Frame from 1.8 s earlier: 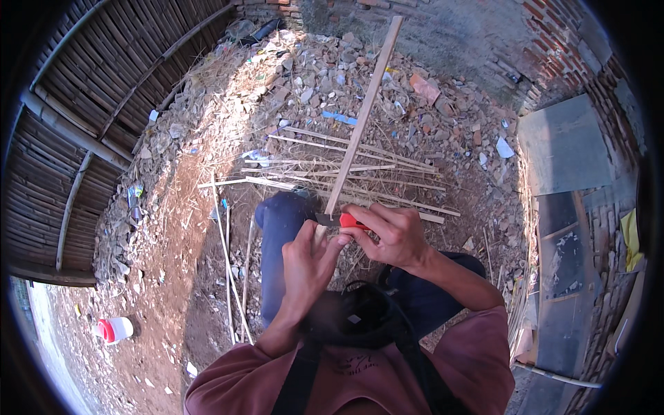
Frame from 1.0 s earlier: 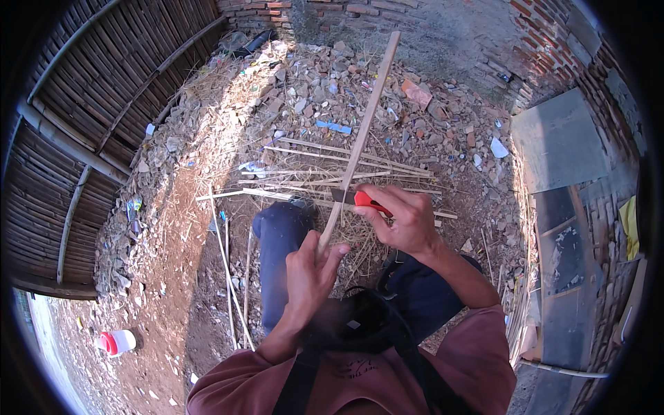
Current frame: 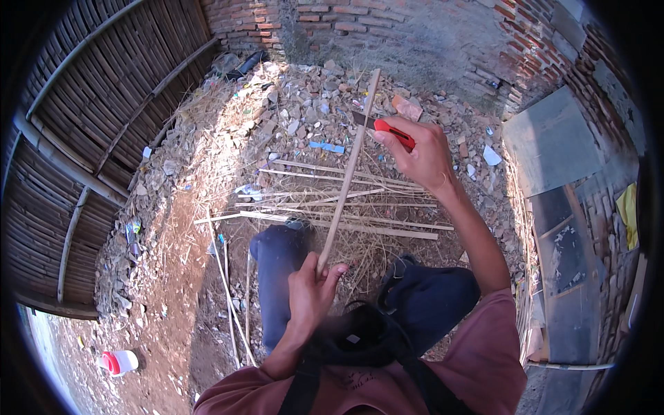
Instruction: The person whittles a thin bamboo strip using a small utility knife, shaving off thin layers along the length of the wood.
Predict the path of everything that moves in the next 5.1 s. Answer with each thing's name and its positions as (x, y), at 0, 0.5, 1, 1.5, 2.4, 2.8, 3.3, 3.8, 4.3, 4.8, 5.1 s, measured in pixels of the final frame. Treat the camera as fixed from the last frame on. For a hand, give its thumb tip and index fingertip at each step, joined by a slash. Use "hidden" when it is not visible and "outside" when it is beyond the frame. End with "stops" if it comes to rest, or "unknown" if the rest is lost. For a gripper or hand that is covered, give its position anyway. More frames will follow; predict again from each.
long flat bamboo strip: (350, 171) (342, 166) (332, 177) (358, 176) (376, 176) stops
red utility knife: (385, 128) (377, 101) (443, 115) (404, 191) (354, 269) (352, 268) (352, 267) (355, 259) (352, 264) (350, 269) (348, 271)
left hand: (345, 264)/(320, 276) (338, 257)/(317, 271) (325, 265)/(314, 274) (329, 267)/(323, 270) (353, 280)/(331, 263) (351, 278)/(329, 263) (351, 275)/(327, 262) (350, 271)/(330, 265) (351, 275)/(332, 259) (350, 279)/(329, 263) (354, 283)/(330, 263)
right hand: (377, 135)/(380, 122) (370, 108)/(374, 99) (435, 109)/(437, 107) (399, 199)/(401, 193) (348, 279)/(351, 262) (348, 276)/(351, 259) (350, 274)/(351, 255) (355, 267)/(356, 249) (351, 270)/(350, 252) (348, 275)/(348, 257) (344, 281)/(344, 261)

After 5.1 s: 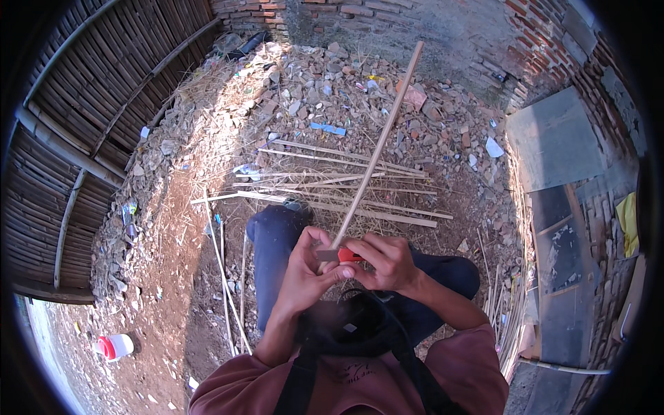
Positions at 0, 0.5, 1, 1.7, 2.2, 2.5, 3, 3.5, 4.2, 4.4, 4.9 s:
long flat bamboo strip: (376, 156) (372, 155) (371, 154) (374, 170) (354, 161) (359, 153) (365, 148) (362, 162) (352, 165) (369, 169) (372, 174)
red utility knife: (348, 255) (346, 252) (354, 237) (420, 126) (385, 182) (352, 229) (365, 210) (377, 178) (422, 142) (420, 162) (414, 156)
left hand: (353, 268)/(329, 246) (352, 258)/(327, 239) (350, 246)/(331, 237) (344, 256)/(332, 254) (334, 254)/(321, 245) (334, 249)/(323, 241) (322, 247)/(318, 255) (323, 252)/(319, 262) (308, 249)/(316, 260) (319, 246)/(328, 260) (327, 245)/(342, 260)
right hand: (343, 265)/(344, 244) (345, 260)/(342, 237) (351, 247)/(354, 220) (416, 132)/(421, 119) (378, 192)/(379, 175) (348, 241)/(352, 221) (361, 222)/(365, 200) (375, 188)/(376, 170) (419, 146)/(419, 144) (412, 151)/(400, 146) (414, 153)/(395, 149)

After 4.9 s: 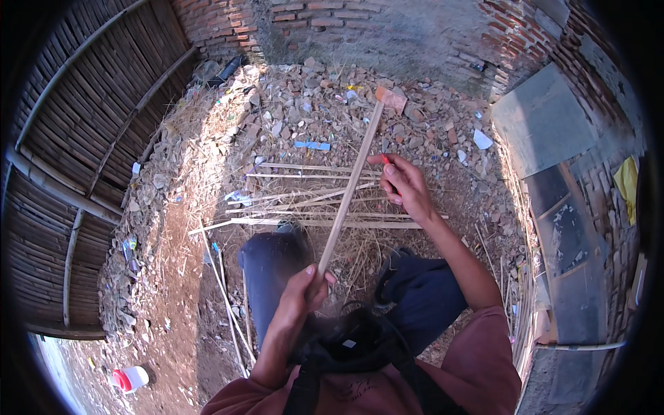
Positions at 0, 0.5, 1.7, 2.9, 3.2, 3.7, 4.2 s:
long flat bamboo strip: (351, 190) (346, 179) (339, 169) (336, 177) (339, 184) (354, 198) (363, 205)
red utility knife: (390, 166) (352, 235) (331, 263) (356, 203) (361, 197) (394, 153) (396, 164)
left hand: (314, 265)/(332, 278) (325, 272)/(320, 263) (330, 269)/(300, 266) (322, 268)/(300, 271) (321, 277)/(299, 280) (325, 289)/(303, 291) (323, 292)/(310, 293)
right hand: (389, 163)/(371, 162) (347, 247)/(352, 232) (326, 275)/(331, 262) (346, 215)/(352, 204) (352, 207)/(359, 196) (384, 160)/(388, 158) (398, 157)/(396, 162)

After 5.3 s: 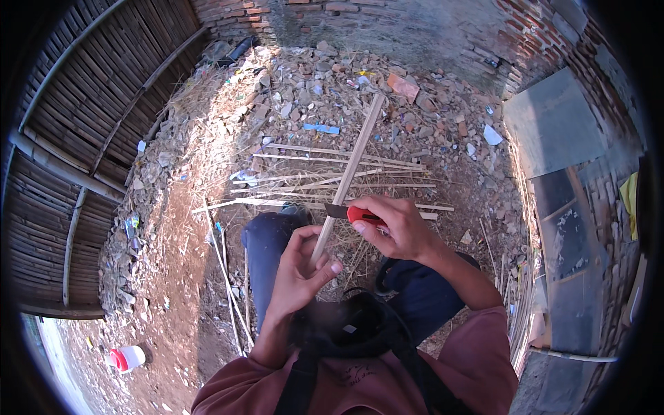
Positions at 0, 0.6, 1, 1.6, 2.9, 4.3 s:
long flat bamboo strip: (347, 181) (332, 173) (332, 173) (335, 171) (335, 172) (341, 173)
red utility knife: (357, 215) (329, 246) (329, 242) (331, 238) (331, 237) (362, 183)
left hand: (340, 257)/(329, 235) (331, 257)/(308, 236) (333, 255)/(305, 240) (335, 251)/(304, 243) (335, 246)/(306, 241) (322, 247)/(308, 252)
right hand: (356, 224)/(354, 207) (332, 254)/(327, 235) (334, 252)/(328, 231) (335, 247)/(329, 224) (335, 246)/(328, 222) (373, 181)/(373, 157)

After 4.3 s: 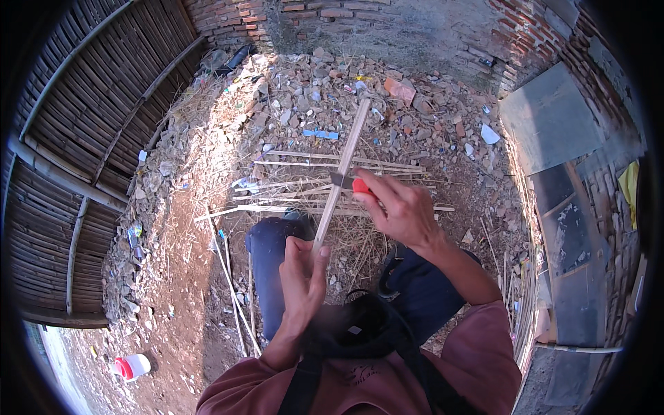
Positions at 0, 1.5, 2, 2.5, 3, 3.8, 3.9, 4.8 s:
red utility knife: (361, 186) (337, 248) (335, 244) (335, 242) (335, 242) (337, 235) (338, 230) (349, 210)
left hand: (325, 249)/(311, 254) (333, 256)/(324, 249) (329, 250)/(323, 247) (325, 244)/(321, 247) (324, 244)/(318, 252) stops
right hand: (371, 184)/(371, 161) (338, 254)/(335, 240) (335, 254)/(333, 238) (334, 254)/(336, 236) (334, 253)/(337, 234) (336, 244)/(338, 224) (337, 242)/(339, 222) (346, 219)/(348, 201)

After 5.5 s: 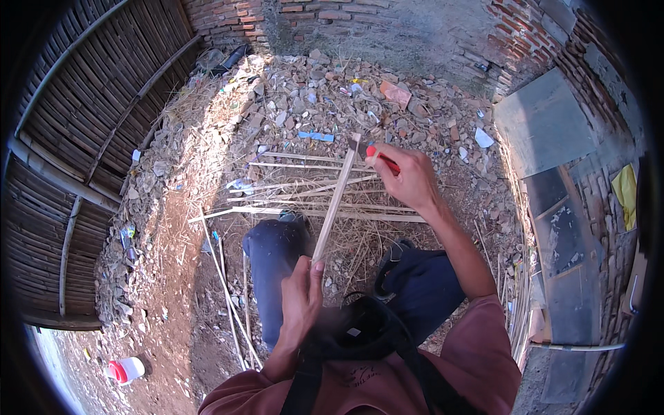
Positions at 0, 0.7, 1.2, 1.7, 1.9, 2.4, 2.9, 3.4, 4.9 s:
long flat bamboo strip: (335, 200) (341, 195) (335, 184) (331, 184) (330, 184) (329, 183) (330, 181) (331, 181) (330, 169)
red utility knife: (373, 154) (404, 155) (340, 247) (333, 250) (332, 249) (330, 246) (332, 244) (334, 235) (337, 228)
left hand: (318, 262)/(314, 278) (329, 258)/(322, 269) (340, 261)/(322, 248) (340, 264)/(315, 244) (337, 262)/(322, 250) (333, 258)/(325, 254) (334, 254)/(323, 256) (333, 246)/(323, 251) (329, 235)/(316, 241)
right hand: (380, 157)/(380, 147) (402, 162)/(400, 158) (343, 257)/(339, 239) (336, 258)/(334, 243) (334, 257)/(332, 241) (334, 256)/(330, 236) (334, 255)/(332, 233) (338, 246)/(335, 224) (347, 241)/(348, 220)

